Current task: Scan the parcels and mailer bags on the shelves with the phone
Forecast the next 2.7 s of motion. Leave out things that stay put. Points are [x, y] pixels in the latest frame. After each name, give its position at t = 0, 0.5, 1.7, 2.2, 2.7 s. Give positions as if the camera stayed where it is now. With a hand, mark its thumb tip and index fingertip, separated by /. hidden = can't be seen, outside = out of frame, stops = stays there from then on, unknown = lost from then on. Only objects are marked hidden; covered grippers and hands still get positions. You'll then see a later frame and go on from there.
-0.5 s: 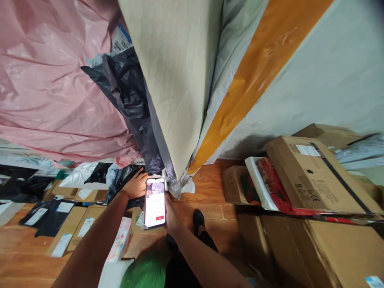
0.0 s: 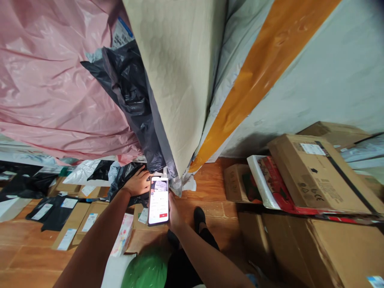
smartphone: [159, 201] [160, 202] [169, 216] [181, 220] [181, 218]
right hand: [169, 193]/[159, 191] [165, 201]/[162, 190] [169, 236]/[168, 207] [183, 241]/[183, 207] [182, 240]/[183, 206]

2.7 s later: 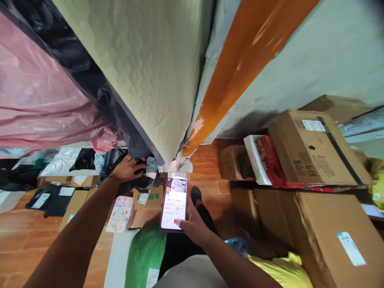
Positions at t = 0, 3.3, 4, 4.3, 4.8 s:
smartphone: [175, 204] [169, 175] [170, 165] [169, 165] [171, 171]
black plastic mailer bag: [119, 170] [124, 157] stops
right hand: [176, 226]/[177, 192] [161, 171]/[161, 165] [162, 166]/[167, 156] [161, 165]/[166, 159] [166, 167]/[164, 167]

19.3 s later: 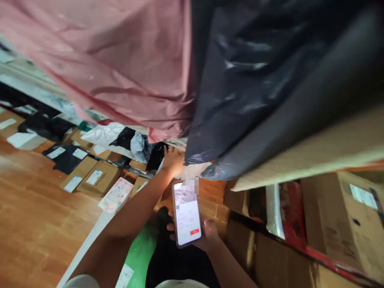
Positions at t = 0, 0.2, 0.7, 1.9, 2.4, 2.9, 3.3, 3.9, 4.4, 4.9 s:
smartphone: [187, 212] [186, 214] [183, 206] hidden hidden [187, 199] [199, 208] [194, 204] [196, 200] [198, 200]
translucent white plastic parcel: hidden [183, 168] [183, 168] hidden [189, 171] [190, 172] [186, 177] [185, 172] stops
right hand: [202, 222]/[178, 207] [195, 225]/[181, 211] [175, 212]/[181, 199] unknown

